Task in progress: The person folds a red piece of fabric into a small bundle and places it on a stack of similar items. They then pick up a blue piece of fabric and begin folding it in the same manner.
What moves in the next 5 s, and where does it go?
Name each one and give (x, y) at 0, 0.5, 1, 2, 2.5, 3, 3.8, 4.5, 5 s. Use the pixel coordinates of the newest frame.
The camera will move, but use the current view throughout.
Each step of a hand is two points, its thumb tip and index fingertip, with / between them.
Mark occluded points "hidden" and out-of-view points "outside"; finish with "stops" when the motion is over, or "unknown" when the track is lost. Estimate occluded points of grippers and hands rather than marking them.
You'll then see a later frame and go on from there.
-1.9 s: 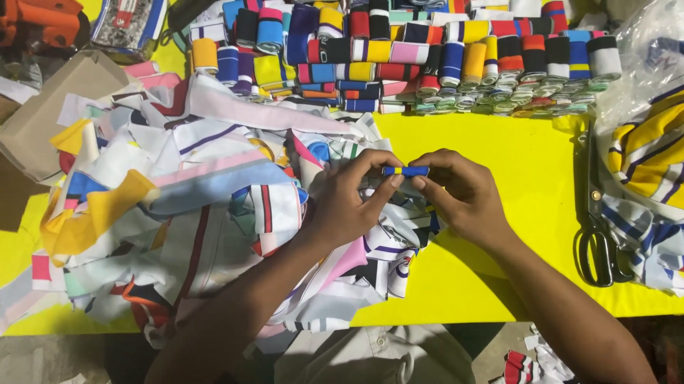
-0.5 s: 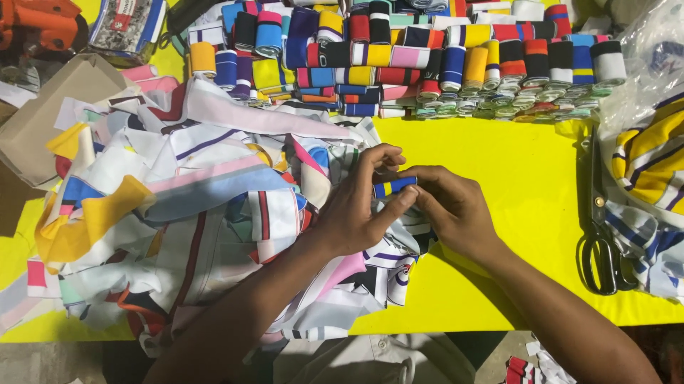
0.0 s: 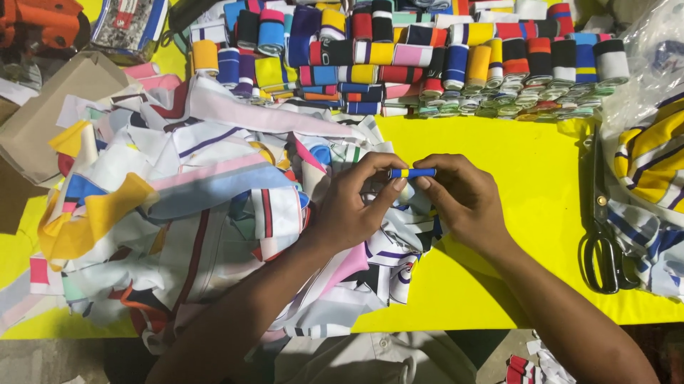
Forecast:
left hand: (399, 184)/(403, 169) (404, 188)/(404, 166) (402, 181)/(401, 168) (406, 187)/(405, 170) (404, 183)/(404, 161) (401, 181)/(401, 166) (417, 200)/(406, 151) (386, 176)/(400, 159) (401, 183)/(401, 166)
right hand: (427, 186)/(418, 163) (430, 188)/(422, 172) (423, 187)/(418, 163) (429, 183)/(419, 165) (425, 185)/(417, 164) (424, 185)/(418, 159) (415, 194)/(404, 170) (431, 184)/(424, 161) (429, 183)/(423, 153)

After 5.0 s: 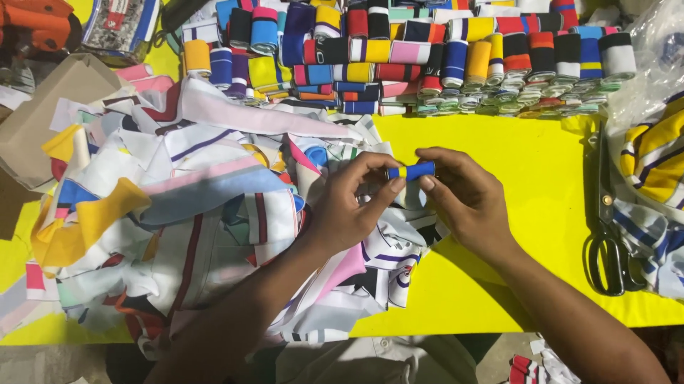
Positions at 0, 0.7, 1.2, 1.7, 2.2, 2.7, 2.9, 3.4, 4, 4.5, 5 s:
left hand: (397, 184)/(397, 167) (398, 183)/(399, 162) (395, 184)/(402, 157) (399, 181)/(399, 161) (406, 195)/(403, 166) (401, 187)/(401, 164) (400, 186)/(402, 166) (399, 183)/(401, 159) (395, 179)/(393, 164) (395, 180)/(390, 155) (399, 183)/(399, 161)
right hand: (427, 184)/(420, 153) (426, 184)/(417, 159) (429, 185)/(423, 162) (424, 181)/(419, 155) (432, 188)/(424, 166) (426, 185)/(421, 159) (427, 186)/(420, 158) (425, 186)/(417, 164) (420, 187)/(414, 160) (416, 190)/(410, 161) (418, 184)/(407, 164)

